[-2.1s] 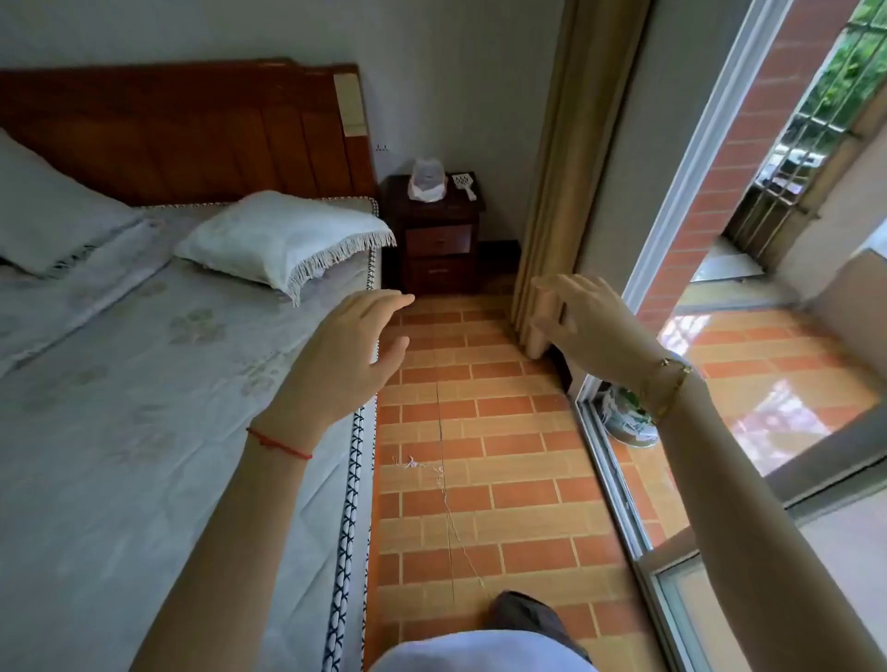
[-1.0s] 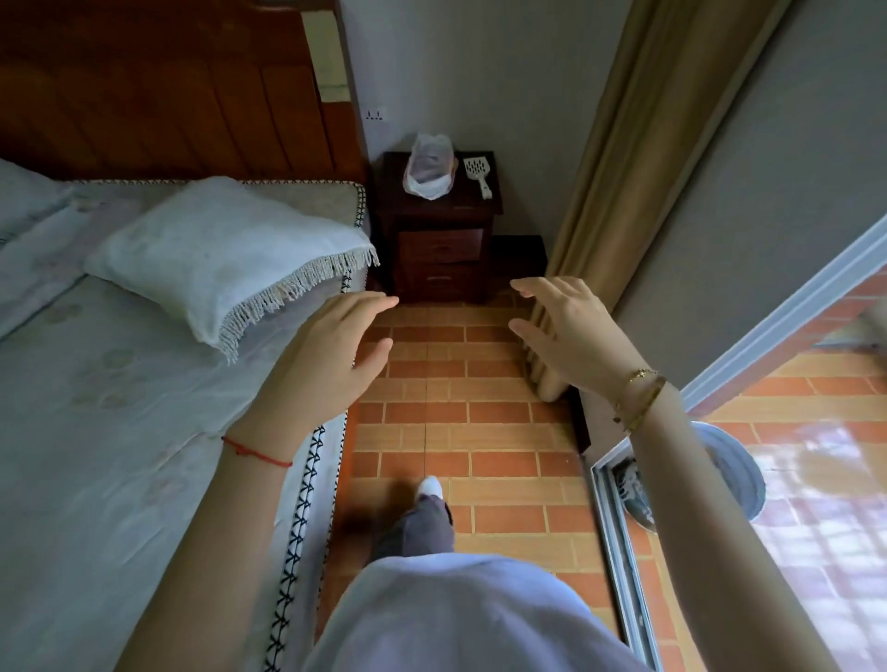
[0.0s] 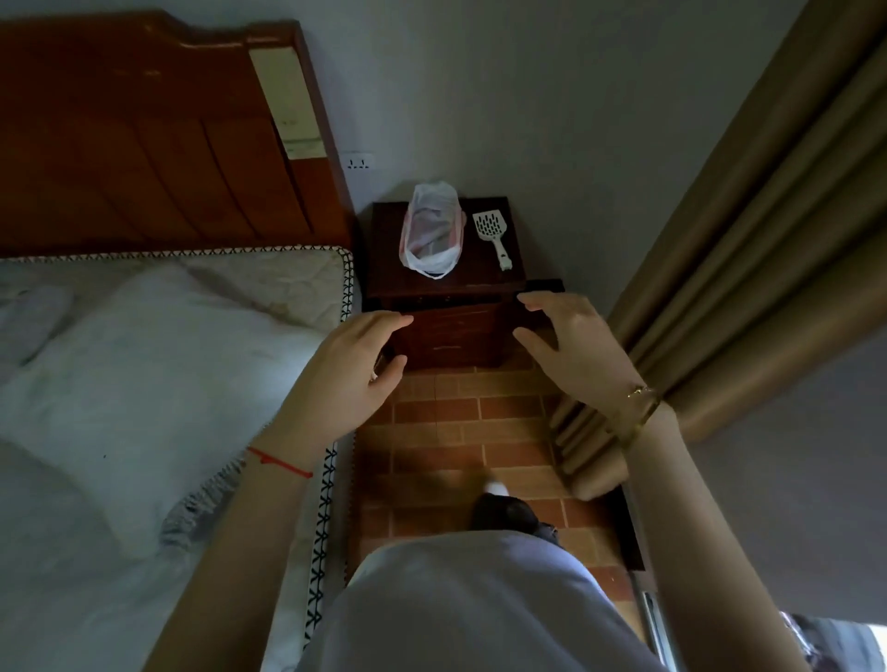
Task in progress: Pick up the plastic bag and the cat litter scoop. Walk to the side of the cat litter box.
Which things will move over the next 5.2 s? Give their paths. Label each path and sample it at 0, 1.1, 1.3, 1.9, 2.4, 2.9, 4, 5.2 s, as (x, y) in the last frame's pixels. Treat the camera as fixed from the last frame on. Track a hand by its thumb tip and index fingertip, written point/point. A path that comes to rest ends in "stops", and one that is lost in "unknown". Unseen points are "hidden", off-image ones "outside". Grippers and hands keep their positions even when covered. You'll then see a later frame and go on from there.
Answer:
white plastic bag with red print: (432, 230) (432, 230) (432, 230) (434, 226) (435, 226) (432, 227) (405, 236) (438, 426)
white slotted litter scoop: (493, 233) (493, 233) (493, 233) (494, 233) (496, 242) (498, 239) (445, 216) (389, 377)
left hand: (403, 357)/(411, 317) (425, 202)/(423, 201) (426, 221)/(420, 222) (432, 245)/(416, 275) (426, 263)/(426, 265) (416, 260)/(416, 261) (381, 244)/(383, 252) (473, 474)/(473, 475)
right hand: (519, 329)/(522, 294) (498, 175)/(496, 172) (497, 184)/(498, 184) (496, 228)/(502, 229) (497, 249)/(504, 247) (485, 254)/(498, 252) (460, 223)/(465, 225) (442, 347)/(444, 342)

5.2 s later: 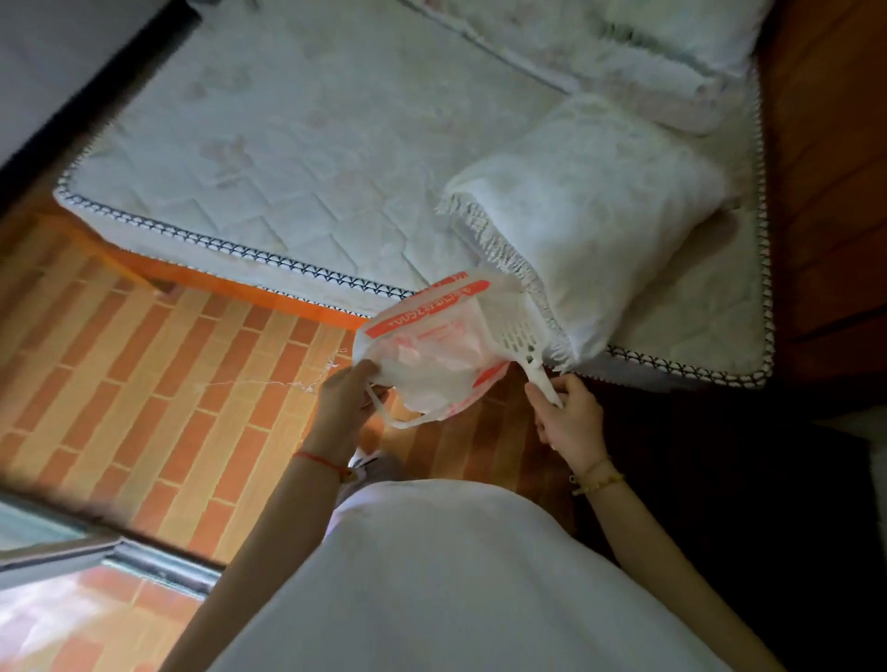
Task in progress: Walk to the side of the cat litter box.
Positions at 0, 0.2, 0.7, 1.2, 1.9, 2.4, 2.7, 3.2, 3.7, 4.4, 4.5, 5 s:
white plastic bag with red print: (434, 349) (346, 328) (83, 305) outside outside outside outside outside outside outside outside outside
white slotted litter scoop: (520, 339) (433, 305) (207, 257) (55, 234) outside outside outside outside outside outside outside outside
left hand: (378, 366)/(383, 373) (296, 363)/(306, 369) (71, 366)/(84, 371) outside outside outside outside outside outside outside outside outside
right hand: (526, 385)/(538, 396) (450, 349)/(464, 359) (239, 292)/(252, 296) (106, 261)/(124, 263) outside outside outside outside outside outside outside outside

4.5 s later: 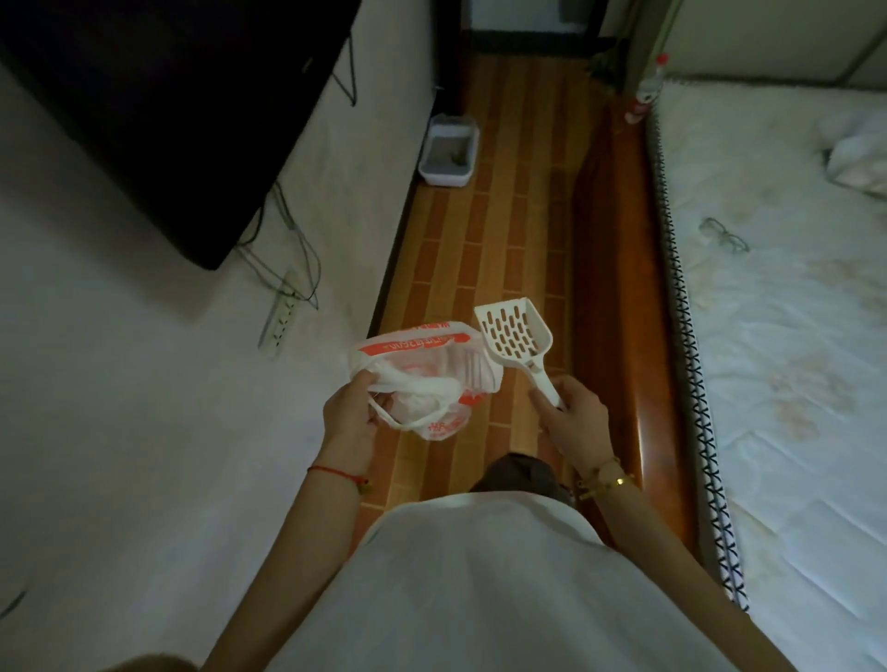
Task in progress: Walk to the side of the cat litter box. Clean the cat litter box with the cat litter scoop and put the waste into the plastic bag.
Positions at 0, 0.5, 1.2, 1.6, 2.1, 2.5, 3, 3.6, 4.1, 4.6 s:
white plastic bag with red print: (428, 374) (477, 259) (537, 114) (549, 63) (544, 21) outside outside outside outside outside
white slotted litter scoop: (516, 339) (567, 233) (625, 110) (626, 61) (602, 6) outside outside outside outside outside
left hand: (381, 368)/(382, 370) (446, 233)/(444, 239) (522, 88)/(514, 101) (538, 41)/(534, 54) (529, 3)/(523, 19) outside outside outside outside outside
right hand: (528, 387)/(538, 386) (573, 266)/(579, 274) (632, 138)/(634, 147) (633, 84)/(635, 92) (610, 27)/(613, 33) outside/(592, 6) outside outside outside outside

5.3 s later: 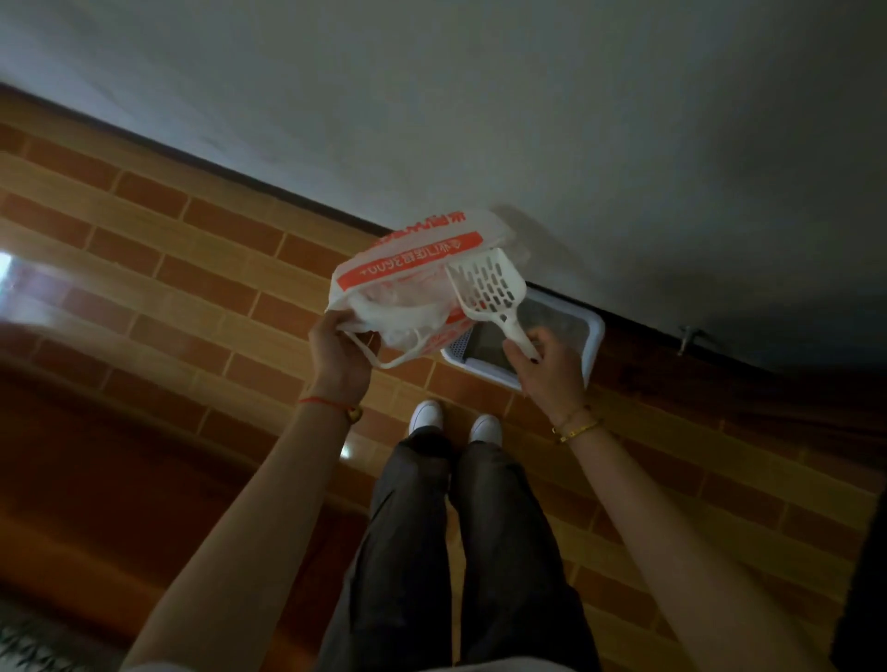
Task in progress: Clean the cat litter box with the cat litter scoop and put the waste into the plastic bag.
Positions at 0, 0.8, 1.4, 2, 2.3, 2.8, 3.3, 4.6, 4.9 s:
white plastic bag with red print: (413, 281) (407, 303) (415, 304) stops
white slotted litter scoop: (489, 290) (427, 291) (446, 296) (475, 305) (522, 317) (553, 354) (549, 368) (506, 343) (518, 331)
bunch of brown litter clumps: hidden hidden hidden hidden (518, 360) (518, 360) (518, 360) (495, 336) (511, 328)
left hand: (356, 311)/(372, 295) (376, 333)/(380, 326) (392, 340)/(383, 341) (422, 328)/(418, 310) (460, 324)/(464, 312) (487, 329)/(495, 319) (491, 331)/(498, 320) (470, 321)/(476, 312) (465, 318)/(473, 310)
right hand: (505, 343)/(516, 350) (443, 315)/(449, 313) (462, 319)/(467, 317) (490, 329)/(493, 327) (536, 342)/(542, 339) (570, 366)/(574, 364) (568, 377)/(569, 377) (530, 358)/(526, 352) (539, 354)/(537, 346)

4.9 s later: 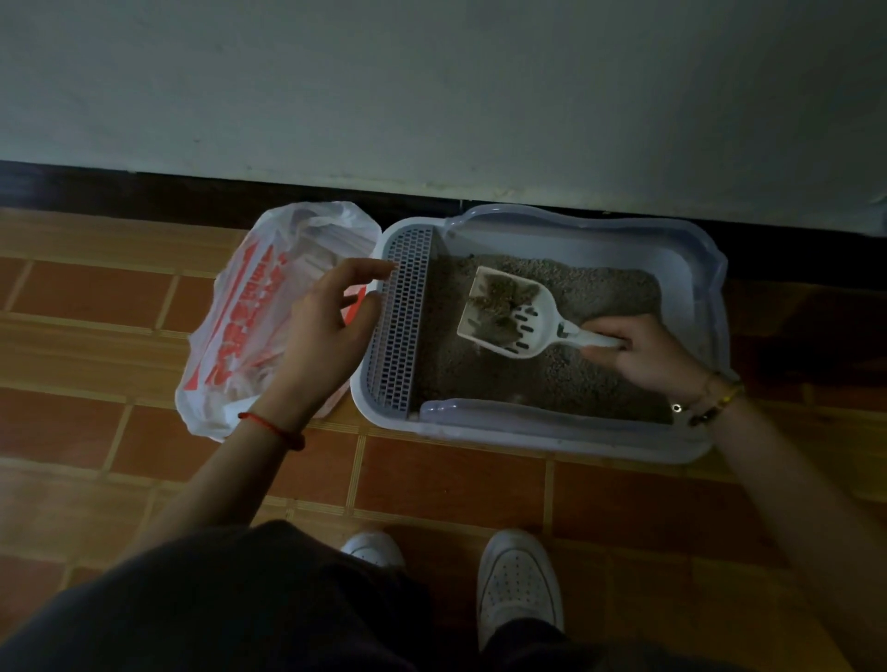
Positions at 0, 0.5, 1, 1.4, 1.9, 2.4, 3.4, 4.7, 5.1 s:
white slotted litter scoop: (517, 316) (526, 310) (445, 278) (336, 279) (285, 295) (308, 269) (568, 350) (465, 373) (503, 335)
bunch of brown litter clumps: (499, 308) (515, 309) (435, 278) (328, 278) (284, 301) (288, 350) stops
left hand: (373, 291)/(389, 267) (364, 303)/(380, 281) (279, 328)/(287, 306) (234, 382)/(247, 360) (245, 402)/(258, 384) (258, 395)/(267, 376) (381, 325)/(396, 306) (353, 326)/(370, 307) (361, 323)/(377, 304)
right hand: (580, 352)/(570, 335) (591, 342)/(579, 325) (517, 303)/(504, 288) (404, 282)/(394, 274) (349, 281)/(346, 274) (367, 272)/(363, 244) (642, 346)/(621, 345) (521, 381)/(508, 364) (571, 362)/(560, 342)

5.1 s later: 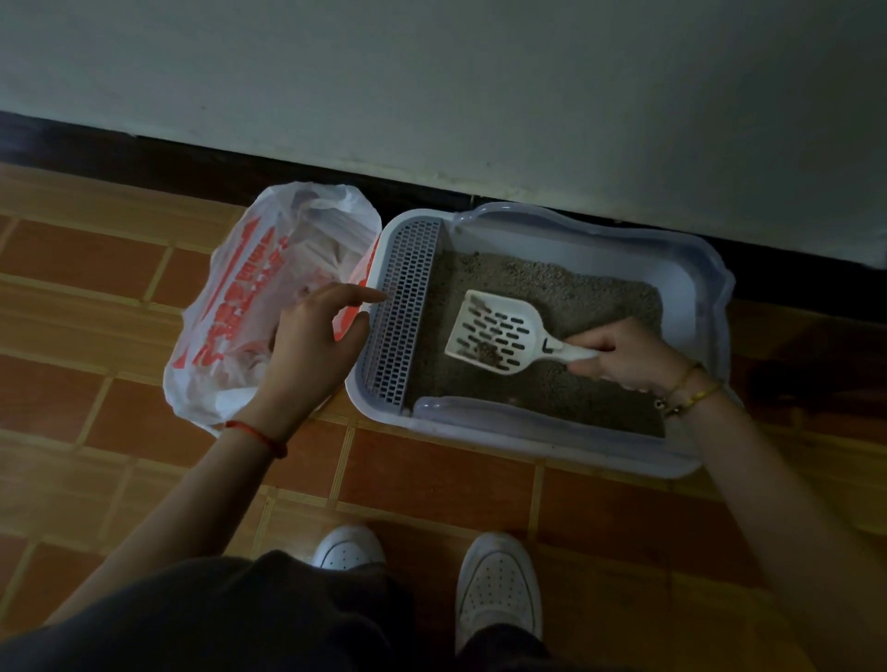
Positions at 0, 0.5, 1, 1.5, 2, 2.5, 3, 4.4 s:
white slotted litter scoop: (503, 335) (559, 292) (539, 270) (403, 258) (298, 272) (291, 259) (439, 239) (570, 347)
small brown litter clump: (486, 352) (535, 299) (517, 282) (382, 273) (288, 290) hidden hidden hidden
left hand: (361, 311)/(379, 293) (372, 315)/(392, 294) (351, 317)/(368, 298) (280, 331)/(297, 318) (199, 367)/(216, 346) (210, 363)/(230, 342) (259, 343)/(278, 325) (402, 331)/(421, 317)
right hand: (571, 369)/(560, 347) (613, 343)/(607, 325) (594, 324)/(589, 324) (463, 298)/(456, 282) (364, 285)/(349, 263) (359, 274)/(356, 245) (497, 279)/(495, 270) (622, 366)/(615, 368)

